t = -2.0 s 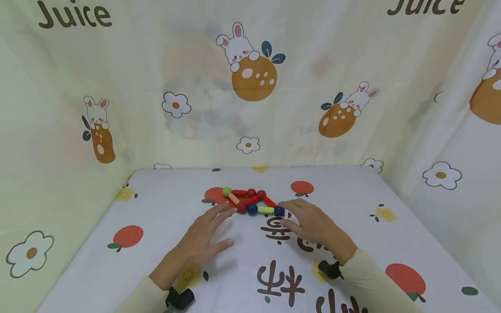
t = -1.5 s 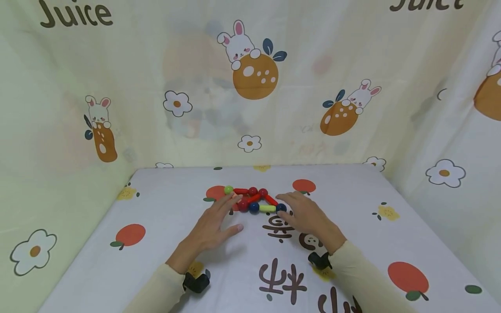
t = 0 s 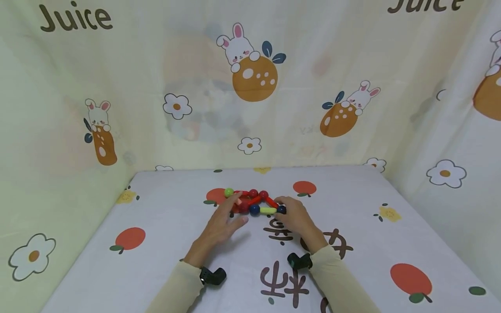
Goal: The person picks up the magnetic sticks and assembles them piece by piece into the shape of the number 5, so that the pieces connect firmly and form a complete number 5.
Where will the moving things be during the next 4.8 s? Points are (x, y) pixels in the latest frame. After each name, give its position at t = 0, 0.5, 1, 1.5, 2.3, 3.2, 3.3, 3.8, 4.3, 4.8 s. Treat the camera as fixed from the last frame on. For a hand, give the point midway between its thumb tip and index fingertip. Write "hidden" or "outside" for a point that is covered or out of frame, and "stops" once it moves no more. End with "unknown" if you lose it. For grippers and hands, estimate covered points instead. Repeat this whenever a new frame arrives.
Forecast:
dark blue magnetic ball: (282, 210) (281, 210) (281, 211) (282, 213) (283, 213) (273, 223) (273, 225) (269, 230) stops
left hand: (253, 203) (255, 205) (256, 206) (257, 207) (256, 209) (256, 219) (254, 220) (253, 223) unknown
right hand: (281, 205) (280, 209) (279, 210) (282, 211) (281, 210) (274, 221) (273, 224) (271, 228) stops

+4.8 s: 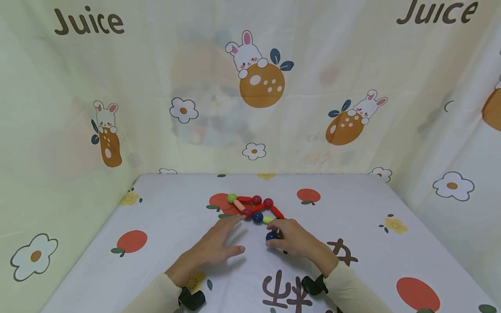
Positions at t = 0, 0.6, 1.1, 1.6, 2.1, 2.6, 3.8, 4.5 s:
dark blue magnetic ball: (258, 217) (258, 217) (258, 217) (258, 217) (258, 217) (258, 217) (240, 260) (241, 255)
left hand: (254, 229) (254, 224) (252, 218) (252, 212) unknown
right hand: (273, 234) (274, 223) (274, 216) (269, 214) (269, 217) (272, 220) (272, 217) (270, 216)

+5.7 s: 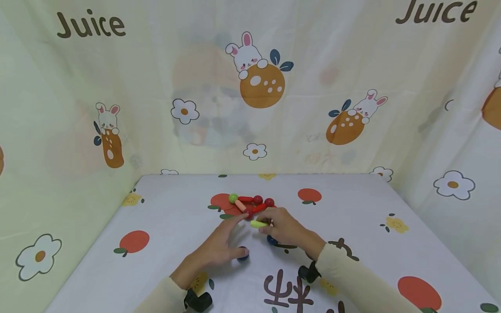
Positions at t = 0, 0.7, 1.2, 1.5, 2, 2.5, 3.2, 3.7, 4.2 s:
yellow-green magnetic stick: (259, 224) (258, 234) (258, 238) (258, 240) (259, 242) stops
right hand: (265, 225) (264, 233) (265, 238) (265, 240) (266, 240) (269, 238) stops

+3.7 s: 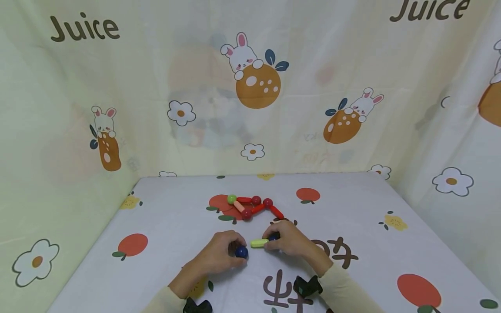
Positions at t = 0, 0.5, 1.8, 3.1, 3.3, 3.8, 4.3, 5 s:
dark blue magnetic ball: (241, 252) (241, 247) (245, 239) stops
red magnetic stick: (276, 212) (276, 212) (276, 212) (276, 212) (276, 212) (278, 214) (280, 215) (296, 219)
red magnetic ball: (268, 203) (268, 203) (268, 203) (268, 203) (268, 203) (269, 207) (271, 209) (286, 214)
red magnetic stick: (258, 209) (258, 209) (258, 209) (258, 209) (258, 209) (259, 210) (259, 211) (274, 216)
red magnetic ball: (247, 214) (247, 214) (247, 214) (247, 214) (247, 214) (246, 214) (246, 214) (260, 216)
peach magnetic stick: (238, 206) (238, 206) (238, 206) (238, 206) (238, 206) (238, 206) (238, 206) (252, 208)
light green magnetic ball: (231, 199) (231, 199) (231, 199) (231, 199) (231, 199) (231, 199) (231, 199) (246, 200)
red magnetic stick: (243, 200) (243, 200) (243, 200) (243, 200) (243, 200) (243, 200) (243, 200) (259, 201)
red magnetic ball: (256, 200) (256, 200) (256, 200) (256, 200) (256, 200) (256, 200) (256, 200) (271, 204)
left hand: (256, 250) (255, 246) (254, 230) stops
right hand: (271, 240) (271, 240) (271, 235) (280, 215) (282, 217) (285, 217) (284, 219) (300, 220)

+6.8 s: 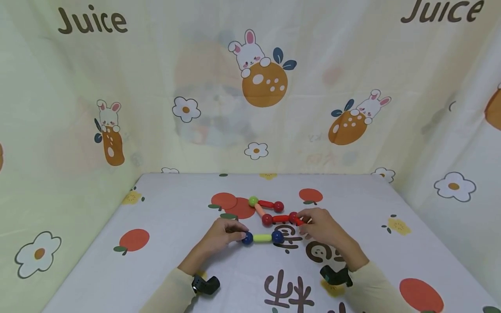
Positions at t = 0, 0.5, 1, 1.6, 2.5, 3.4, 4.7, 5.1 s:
red magnetic stick: (300, 223) (289, 218) (278, 218) (256, 228) (250, 248) (247, 251) stops
right hand: (303, 221) (294, 214) (283, 214) (263, 226) (255, 243) (253, 247) (287, 213) (298, 205)

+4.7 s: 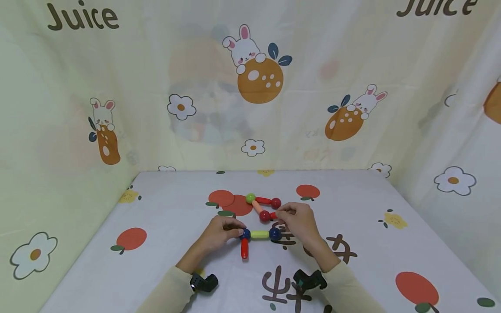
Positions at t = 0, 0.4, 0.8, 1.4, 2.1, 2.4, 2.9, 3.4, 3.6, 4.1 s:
red magnetic ball: (292, 214) (292, 214) (292, 214) (292, 213) (292, 215) (294, 215) (297, 208) (291, 204) (284, 205) (268, 214)
right hand: (284, 210) (295, 202) (300, 201) (297, 206) (292, 213) (294, 214) (297, 205) (293, 199) (287, 200) (272, 208)

